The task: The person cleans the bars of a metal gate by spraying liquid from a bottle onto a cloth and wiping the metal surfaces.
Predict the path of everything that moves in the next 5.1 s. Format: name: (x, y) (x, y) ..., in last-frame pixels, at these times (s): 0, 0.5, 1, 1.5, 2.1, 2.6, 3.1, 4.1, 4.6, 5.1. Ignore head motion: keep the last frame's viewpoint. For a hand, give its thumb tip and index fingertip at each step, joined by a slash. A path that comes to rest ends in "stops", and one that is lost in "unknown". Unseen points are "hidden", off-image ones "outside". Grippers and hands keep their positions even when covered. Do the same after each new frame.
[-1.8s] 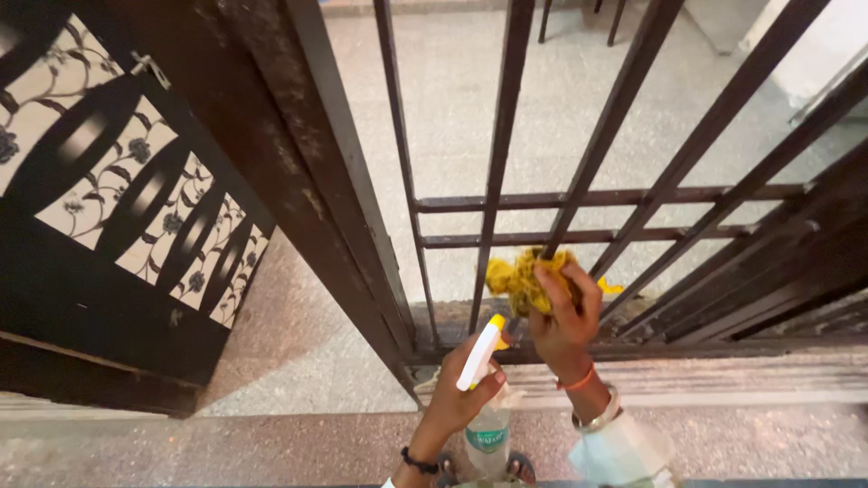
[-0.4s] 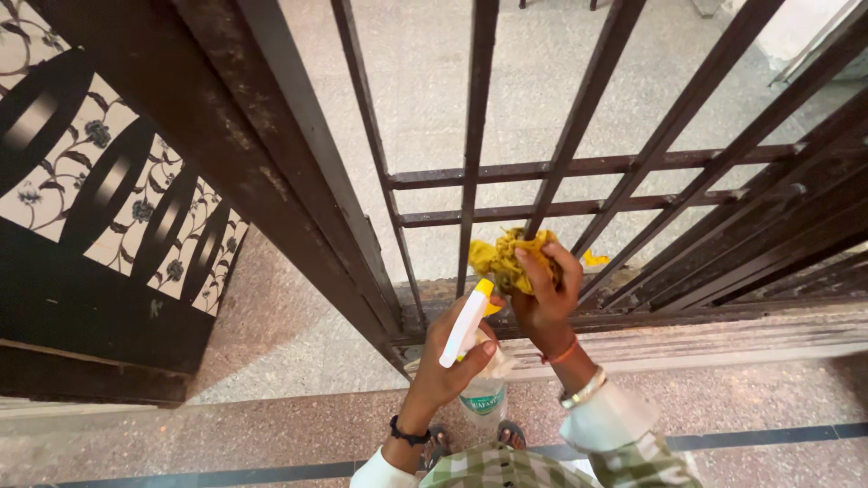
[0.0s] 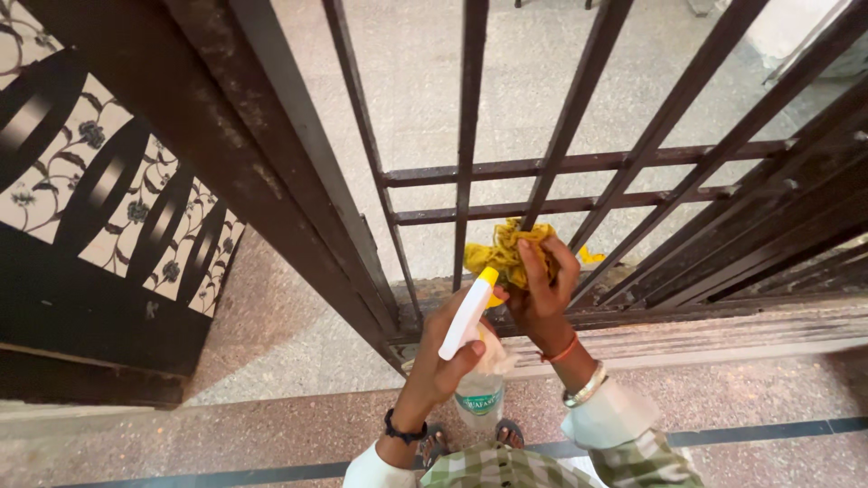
clear spray bottle with white and yellow trigger head: (476, 359) (478, 361) (474, 362) (477, 362) (482, 364) (465, 375) (472, 371) (541, 361) (554, 365) (554, 368)
crumpled yellow cloth: (511, 253) (521, 247) (519, 233) (524, 214) (533, 212) (610, 195) (602, 198) (594, 201) (591, 214) (591, 225)
left hand: (482, 346)/(494, 290) (487, 338)/(501, 274) (487, 349)/(506, 282) (493, 353)/(508, 292) (499, 355)/(515, 298) (478, 360)/(489, 295) (492, 361)/(508, 306) (559, 351)/(560, 287) (573, 349)/(566, 284) (574, 353)/(565, 285)
right hand: (495, 277)/(522, 241) (513, 265)/(526, 240) (522, 241)/(533, 221) (527, 234)/(540, 207) (537, 225)/(543, 197) (617, 215)/(643, 179) (614, 208)/(640, 180) (604, 216)/(630, 186) (590, 231)/(620, 197) (595, 237)/(615, 201)

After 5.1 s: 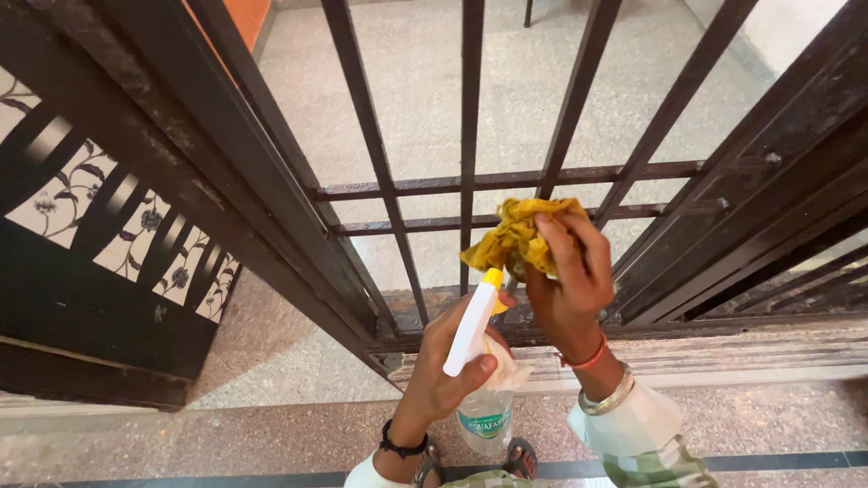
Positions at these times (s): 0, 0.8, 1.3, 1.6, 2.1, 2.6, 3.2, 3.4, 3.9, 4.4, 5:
clear spray bottle with white and yellow trigger head: (481, 371) (472, 376) (469, 375) (466, 378) (463, 374) (460, 375) (464, 374) (465, 372) (464, 377) (458, 386) (457, 389)
crumpled yellow cloth: (523, 236) (521, 253) (517, 264) (517, 271) (519, 278) (520, 269) (515, 283) (517, 277) (515, 279) (509, 303) (506, 320)
left hand: (495, 357)/(502, 293) (487, 365)/(492, 299) (481, 365)/(491, 302) (478, 368)/(486, 304) (476, 362)/(484, 304) (474, 360)/(484, 307) (480, 359)/(488, 306) (481, 355)/(492, 307) (480, 358)/(489, 312) (477, 362)/(484, 325) (477, 366)/(484, 327)
right hand: (532, 247)/(540, 213) (533, 261)/(533, 232) (531, 279)/(533, 248) (527, 281)/(527, 252) (530, 292)/(529, 261) (525, 281)/(532, 260) (525, 296)/(522, 272) (524, 290)/(529, 269) (526, 293)/(529, 272) (515, 322)/(517, 299) (506, 334)/(506, 313)

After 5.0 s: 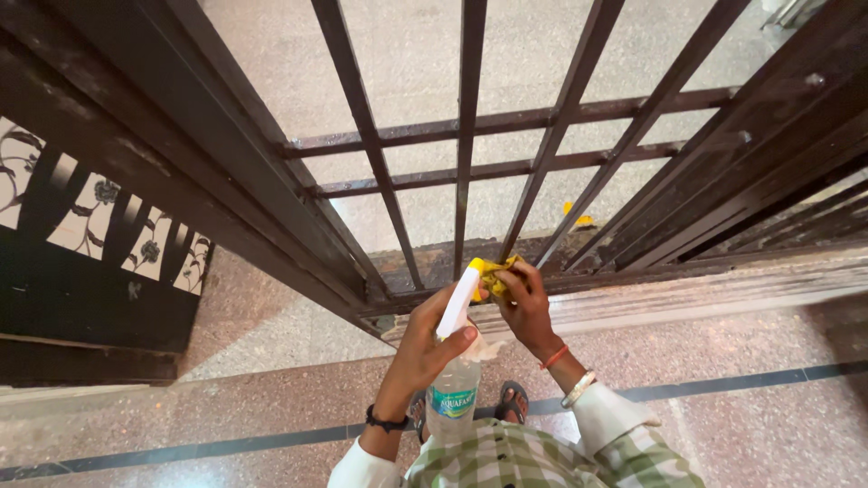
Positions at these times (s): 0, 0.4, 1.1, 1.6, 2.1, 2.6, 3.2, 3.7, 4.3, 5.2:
clear spray bottle with white and yellow trigger head: (456, 354) (460, 352) (465, 353) (461, 361) (462, 365) (475, 359) (463, 358) (474, 352) (503, 345) (511, 340)
crumpled yellow cloth: (498, 277) (500, 277) (500, 259) (507, 283) (542, 275) (507, 273) (510, 275) (509, 281) (528, 273) (534, 267)
left hand: (476, 329)/(480, 288) (482, 329)/(486, 287) (486, 334)/(493, 289) (479, 338)/(485, 294) (482, 341)/(485, 297) (496, 335)/(497, 289) (482, 334)/(483, 289) (496, 328)/(497, 284) (518, 322)/(520, 284) (525, 315)/(520, 273)
right hand: (499, 291)/(498, 270) (496, 293)/(498, 271) (504, 277)/(507, 255) (508, 298)/(501, 280) (542, 285)/(547, 267) (493, 294)/(500, 258) (516, 296)/(512, 263) (509, 300)/(507, 270) (536, 280)/(542, 264) (526, 292)/(543, 268)

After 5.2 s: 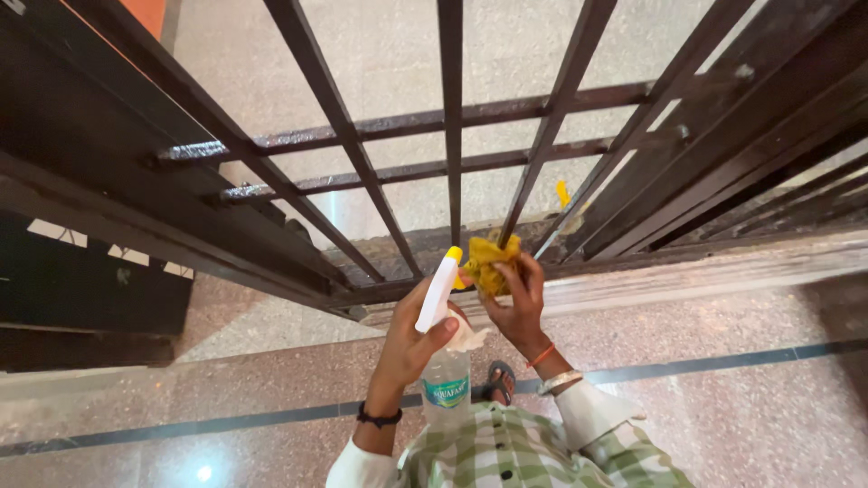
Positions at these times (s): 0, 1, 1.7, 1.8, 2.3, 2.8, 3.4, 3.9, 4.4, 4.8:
crumpled yellow cloth: (491, 263) (492, 259) (497, 243) (497, 240) (495, 241) (504, 225) (502, 223) (509, 204) (513, 180) (517, 167)
right hand: (484, 288)/(498, 265) (493, 273)/(502, 258) (506, 256)/(509, 237) (501, 255)/(507, 236) (503, 251)/(506, 231) (508, 239)/(516, 221) (508, 231)/(518, 210) (516, 213)/(535, 190) (510, 189)/(545, 166) (519, 172)/(554, 149)

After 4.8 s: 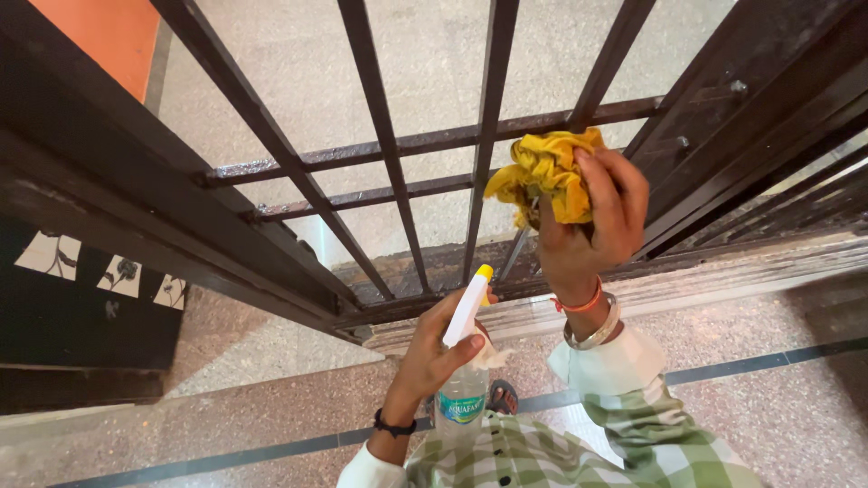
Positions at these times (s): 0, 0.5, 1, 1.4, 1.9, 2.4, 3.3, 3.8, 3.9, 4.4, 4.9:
clear spray bottle with white and yellow trigger head: (464, 359) (464, 364) (464, 365) (467, 366) (471, 363) (476, 359) (476, 359) (476, 360) (479, 361) stops
crumpled yellow cloth: (547, 176) (542, 183) (541, 199) (532, 218) (527, 215) (515, 241) (510, 259) (506, 262) (505, 265) (501, 273) (500, 277)
left hand: (483, 337)/(487, 293) (483, 340)/(487, 292) (484, 343)/(486, 295) (487, 344)/(491, 295) (491, 341)/(497, 297) (492, 338)/(497, 289) (494, 337)/(499, 292) (494, 337)/(498, 289) (496, 339)/(502, 292) (502, 343)/(508, 299) (497, 347)/(504, 300)
right hand: (548, 180)/(581, 158) (547, 188)/(576, 161) (545, 218)/(569, 186) (541, 222)/(558, 200) (538, 232)/(553, 208) (528, 255)/(537, 231) (524, 270)/(528, 247) (517, 276)/(524, 257) (515, 281)/(520, 260) (505, 287)/(512, 265) (504, 291)/(510, 272)

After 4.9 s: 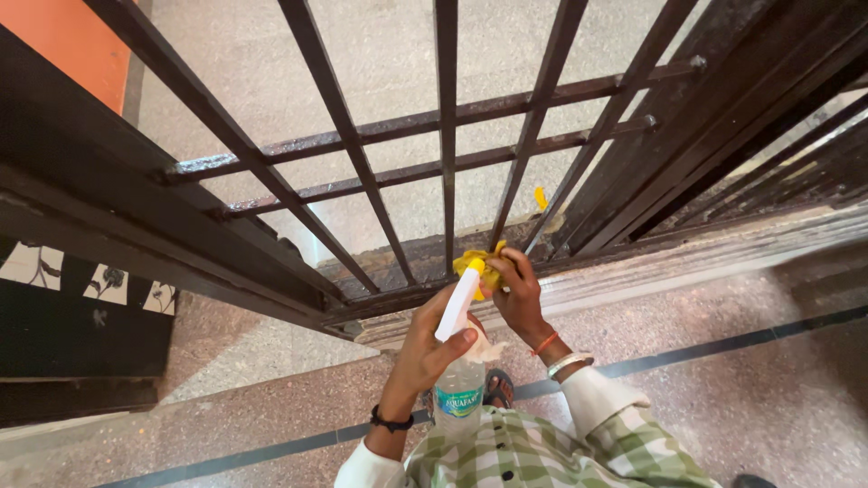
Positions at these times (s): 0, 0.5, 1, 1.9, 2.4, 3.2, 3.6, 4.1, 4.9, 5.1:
clear spray bottle with white and yellow trigger head: (460, 354) (447, 358) (450, 356) (489, 340) (482, 338) (472, 342) (467, 352) (476, 352) (484, 351) (483, 346)
crumpled yellow cloth: (481, 266) (481, 264) (483, 276) (495, 272) (496, 270) (499, 272) (529, 270) (519, 260) (524, 250) (533, 235)
left hand: (473, 333)/(480, 287) (464, 337)/(472, 292) (467, 336)/(476, 292) (504, 316)/(503, 279) (495, 314)/(494, 275) (491, 314)/(488, 280) (490, 319)/(492, 296) (505, 320)/(506, 294) (511, 320)/(512, 290) (507, 317)/(511, 288)
right hand: (486, 279)/(490, 260) (491, 282)/(492, 260) (491, 296)/(493, 270) (495, 285)/(499, 265) (505, 288)/(505, 265) (509, 292)/(505, 266) (540, 285)/(545, 261) (527, 275)/(534, 254) (531, 261)/(540, 239) (537, 246)/(556, 227)

